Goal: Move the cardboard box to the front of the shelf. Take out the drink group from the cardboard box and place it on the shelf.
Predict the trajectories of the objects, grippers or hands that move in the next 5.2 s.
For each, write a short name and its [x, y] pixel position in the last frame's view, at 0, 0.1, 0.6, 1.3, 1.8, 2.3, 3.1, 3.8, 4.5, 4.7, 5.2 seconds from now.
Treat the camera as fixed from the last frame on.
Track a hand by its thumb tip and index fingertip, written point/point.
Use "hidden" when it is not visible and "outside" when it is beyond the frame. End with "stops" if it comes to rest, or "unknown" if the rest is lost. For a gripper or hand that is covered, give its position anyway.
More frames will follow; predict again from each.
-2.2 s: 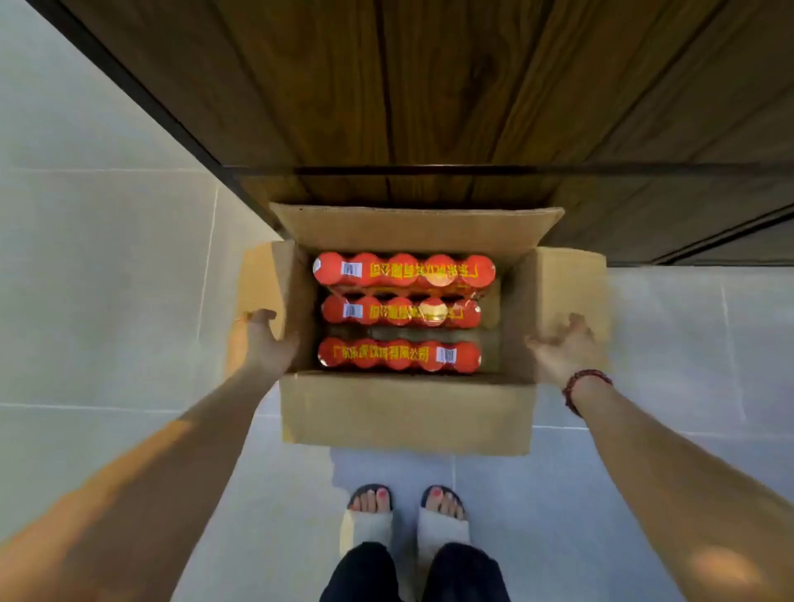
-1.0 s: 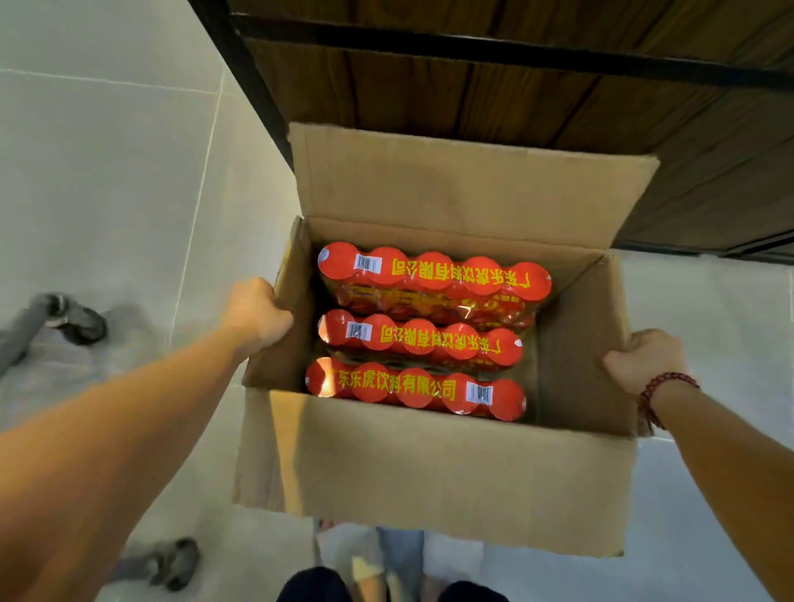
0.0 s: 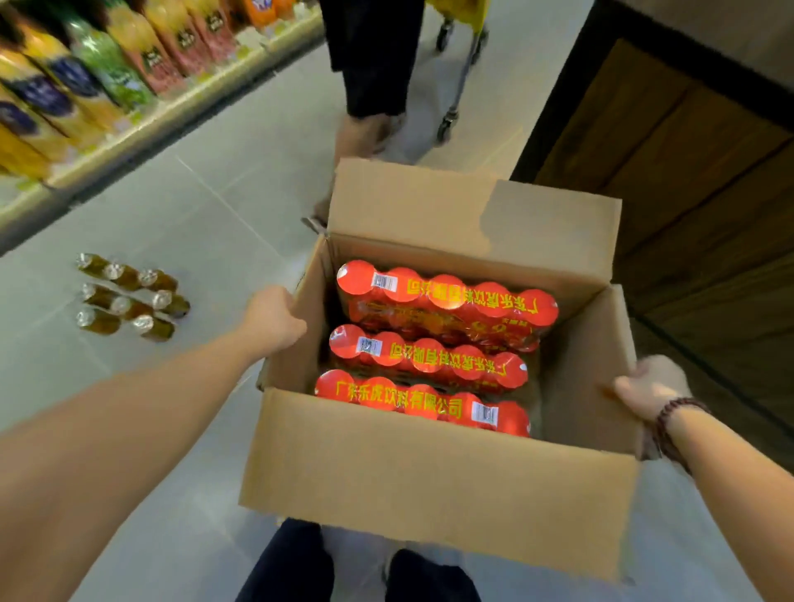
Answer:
open cardboard box: [440, 372] [421, 367] [229, 388] outside outside outside outside outside stops
red five-can drink pack: [447, 305] [447, 305] [447, 305] [447, 305] [447, 305] [447, 305] [447, 305] [447, 305] outside outside outside
left hand: [295, 327]/[286, 329] [255, 336]/[242, 340] outside outside outside outside outside outside outside outside outside
right hand: [606, 383]/[622, 389] [569, 362]/[591, 367] [279, 321]/[295, 317] outside outside outside outside outside outside outside outside

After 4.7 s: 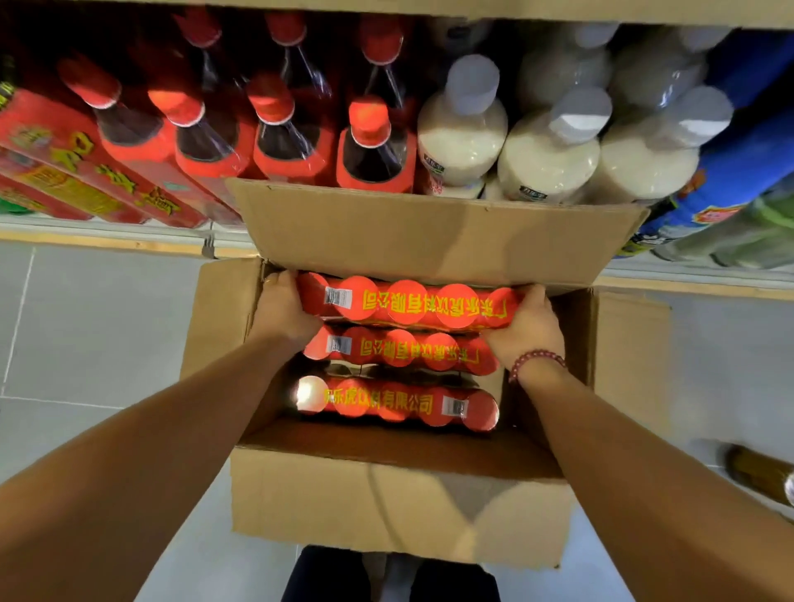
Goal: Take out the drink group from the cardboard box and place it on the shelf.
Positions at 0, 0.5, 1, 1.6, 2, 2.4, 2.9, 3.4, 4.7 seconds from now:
red five-can drink pack: [407, 304] [414, 313] [453, 246] hidden hidden hidden hidden hidden hidden
left hand: [326, 317]/[301, 282] [342, 323]/[315, 274] [101, 386]/[27, 121] unknown
right hand: [483, 327]/[516, 299] [496, 342]/[533, 303] outside unknown

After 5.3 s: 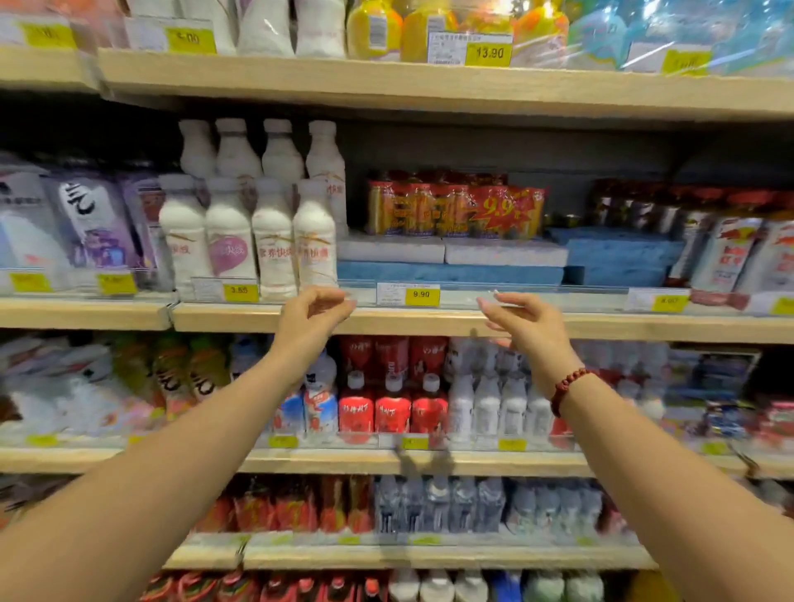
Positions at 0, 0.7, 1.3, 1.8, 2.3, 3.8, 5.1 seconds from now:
red five-can drink pack: hidden outside outside outside outside [411, 324] [464, 213]
left hand: [353, 303]/[352, 298] outside outside outside outside [306, 318]/[299, 290] [407, 169]/[366, 175]
right hand: [480, 300]/[492, 296] outside outside outside outside [539, 345]/[538, 325] [531, 175]/[553, 186]

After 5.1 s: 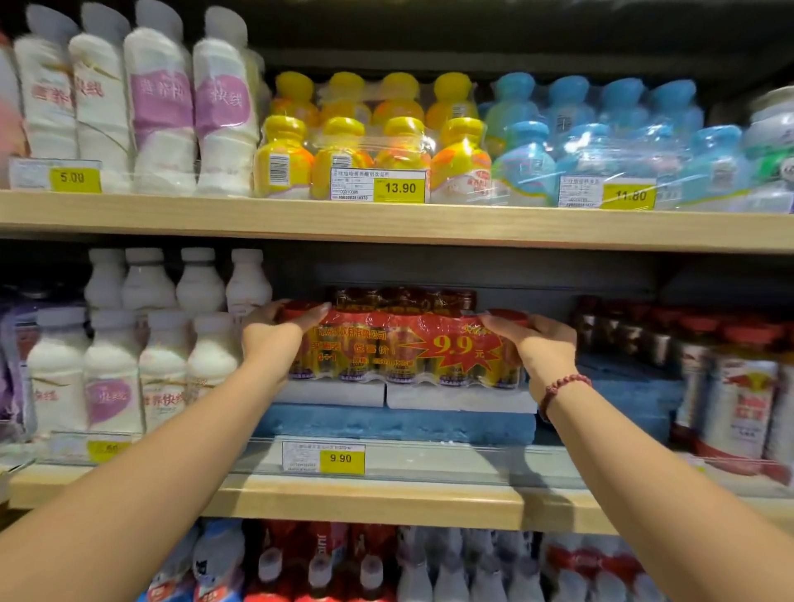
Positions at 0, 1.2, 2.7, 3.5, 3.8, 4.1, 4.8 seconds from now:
left hand: [331, 298]/[294, 300] [322, 302]/[293, 308] outside outside outside outside outside
right hand: [473, 308]/[509, 313] [467, 312]/[502, 316] outside outside outside outside outside

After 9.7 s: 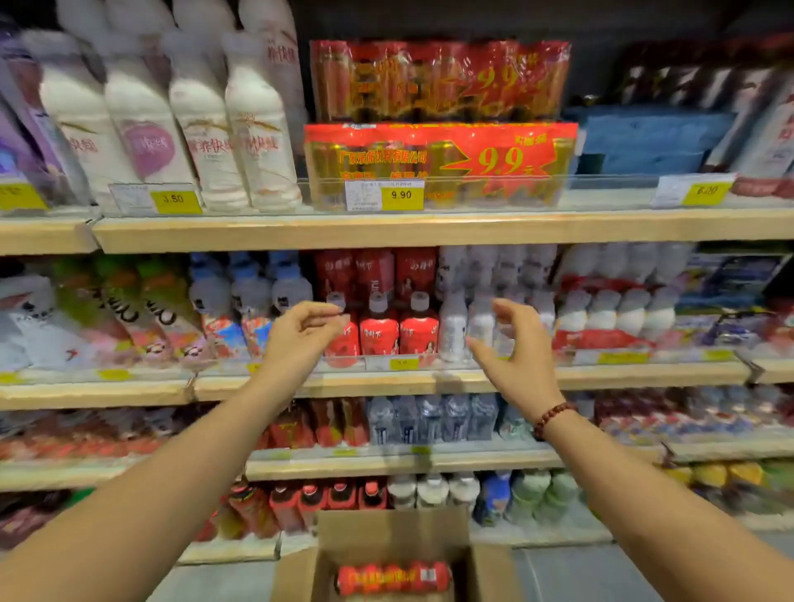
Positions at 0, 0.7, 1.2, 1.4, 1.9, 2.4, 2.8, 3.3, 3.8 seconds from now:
red five-can drink pack: [393, 578] [393, 578] [396, 584] [394, 585] [398, 589] [402, 544] [401, 454] [415, 210] [463, 21]
left hand: [346, 322]/[343, 314] [359, 564]/[355, 550] outside/[333, 579] outside/[342, 584] outside/[345, 584] [355, 566]/[341, 528] [333, 476]/[319, 440] [297, 218]/[274, 175] outside
right hand: [468, 335]/[487, 302] [434, 563]/[447, 545] outside/[447, 576] [427, 600]/[444, 579] outside/[451, 581] [453, 568]/[468, 534] [467, 477]/[488, 442] [537, 245]/[561, 210] [621, 8]/[623, 10]

